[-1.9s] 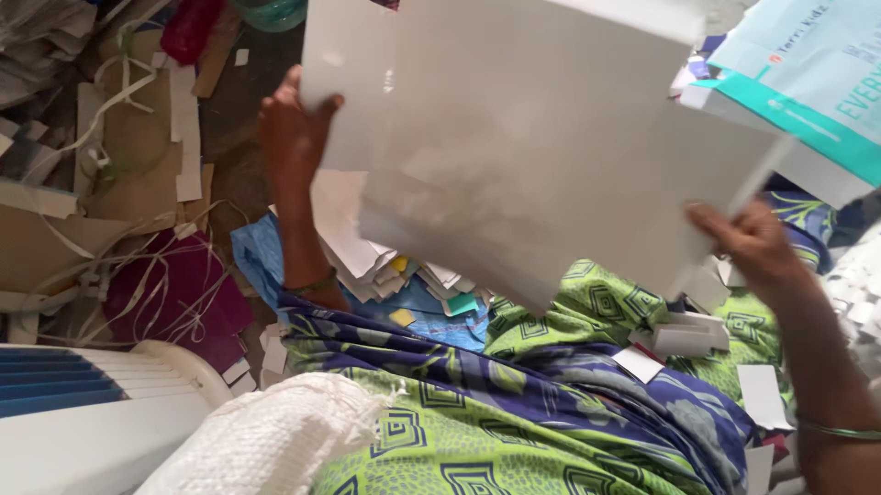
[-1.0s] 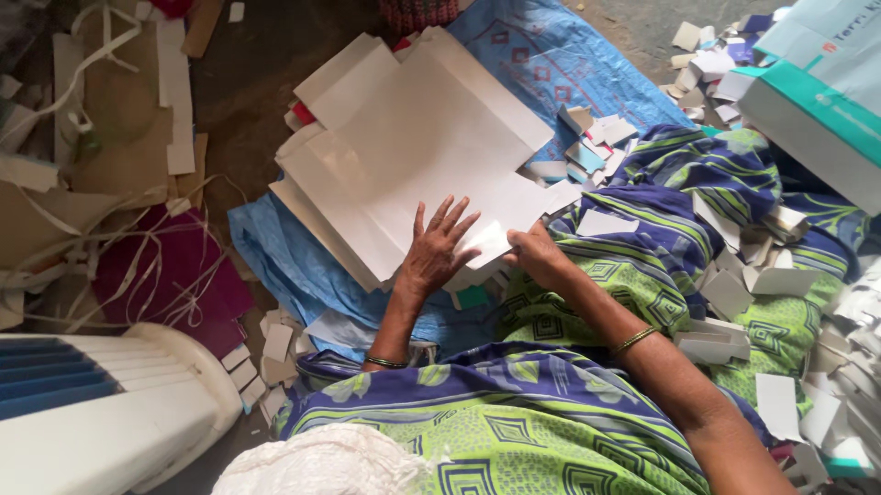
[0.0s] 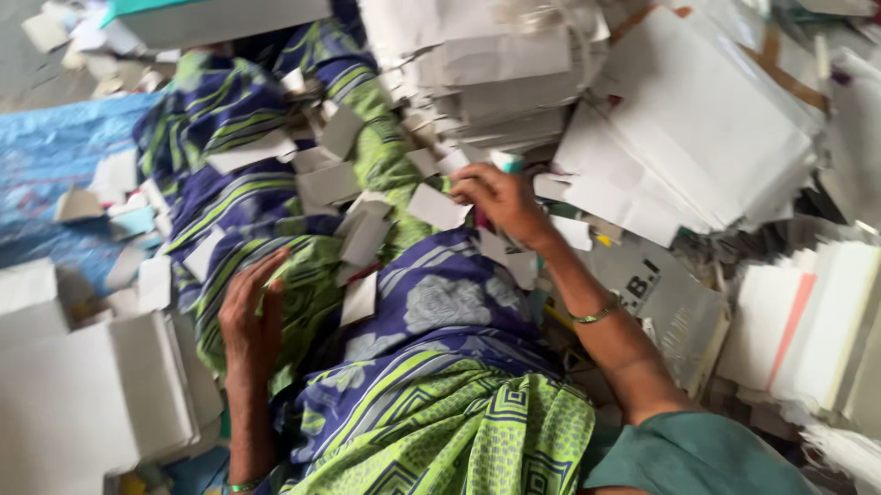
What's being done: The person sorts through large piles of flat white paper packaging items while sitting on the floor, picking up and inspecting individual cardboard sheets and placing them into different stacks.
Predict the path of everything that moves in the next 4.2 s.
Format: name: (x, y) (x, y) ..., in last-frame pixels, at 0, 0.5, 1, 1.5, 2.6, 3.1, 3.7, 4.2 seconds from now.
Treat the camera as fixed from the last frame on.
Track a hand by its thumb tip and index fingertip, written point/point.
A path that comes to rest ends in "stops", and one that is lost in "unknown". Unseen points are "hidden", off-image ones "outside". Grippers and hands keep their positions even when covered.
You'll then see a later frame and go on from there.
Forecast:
white cardboard box with grey inside: (695, 124) (695, 124) (695, 124) (714, 117) (738, 149) (755, 124) (670, 150) (659, 138)
left hand: (277, 280)/(276, 257) (370, 223)/(386, 211) (372, 227)/(384, 215) (371, 225)/(383, 213) (372, 227)/(382, 215) (444, 213)/(438, 168) (520, 168)/(449, 100) (462, 148)/(443, 107)
right hand: (465, 190)/(456, 183) (641, 156)/(695, 115) (626, 134)/(642, 117) (607, 137)/(635, 99) (695, 147)/(692, 156) outside/(856, 171) (760, 174)/(777, 164) (764, 202)/(800, 158)

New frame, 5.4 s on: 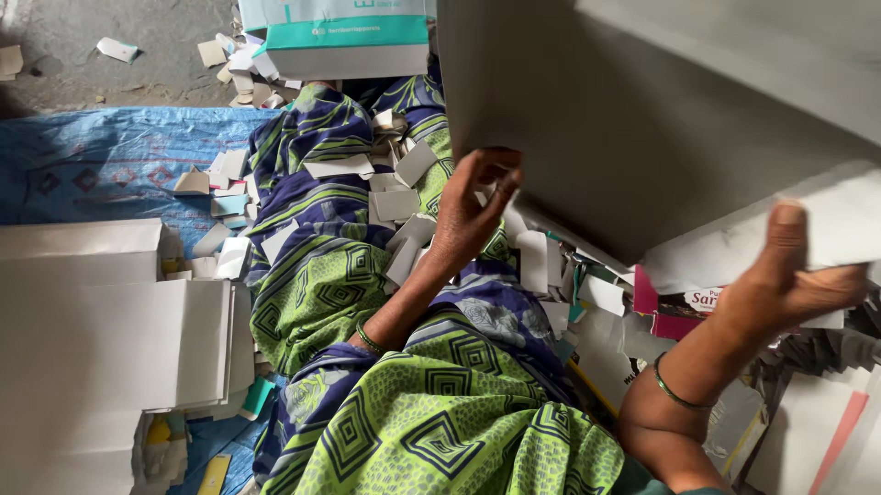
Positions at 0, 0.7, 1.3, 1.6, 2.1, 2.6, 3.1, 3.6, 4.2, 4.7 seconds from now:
white cardboard box with grey inside: (661, 124) (632, 130) (677, 151) (682, 154) (693, 151) (717, 156) (730, 134) (656, 177) (593, 158) (591, 171)
left hand: (519, 179)/(511, 160) (485, 197)/(453, 178) (481, 202)/(483, 193) (467, 191)/(476, 178) (522, 234)/(484, 158) (485, 219)/(485, 180) (472, 194)/(473, 178) (483, 169)/(461, 123) (424, 169)/(436, 165) (439, 201)/(455, 194)
right hand: (785, 209)/(809, 218) (730, 221)/(758, 221) (804, 235)/(839, 228) (803, 239)/(818, 216) (802, 244)/(861, 245) (836, 263)/(865, 241) (829, 247)/(866, 241) (778, 245)/(819, 220) (723, 225)/(730, 202) (647, 211)/(758, 171)

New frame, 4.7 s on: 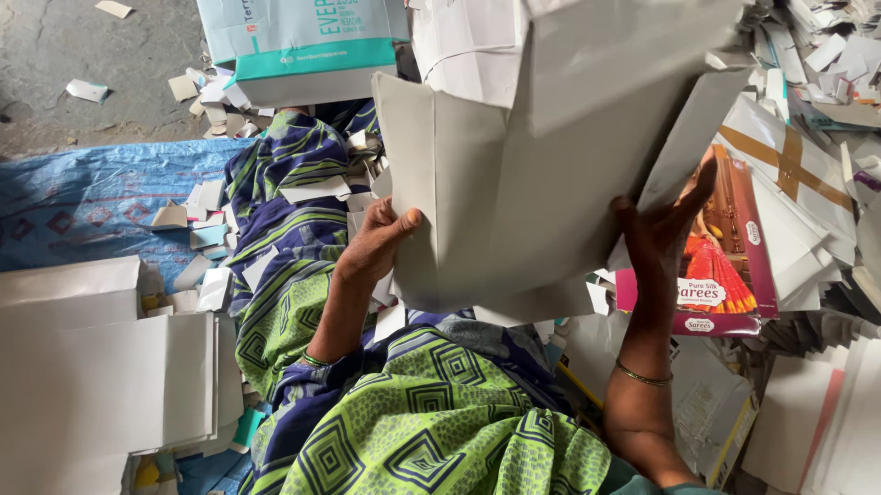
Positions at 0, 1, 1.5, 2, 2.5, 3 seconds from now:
white cardboard box with grey inside: (557, 172) (591, 156) (557, 172) (566, 150) (524, 157) (525, 146)
left hand: (411, 213)/(427, 205) (410, 125)/(255, 89) (429, 103)/(422, 16) (369, 106)/(389, 89) (295, 106)/(318, 99) (277, 121)/(292, 128)
right hand: (617, 206)/(717, 159) (809, 209)/(805, 196) (835, 225)/(824, 201) (822, 127)/outside (669, 203)/(667, 190) (706, 177)/(724, 154)

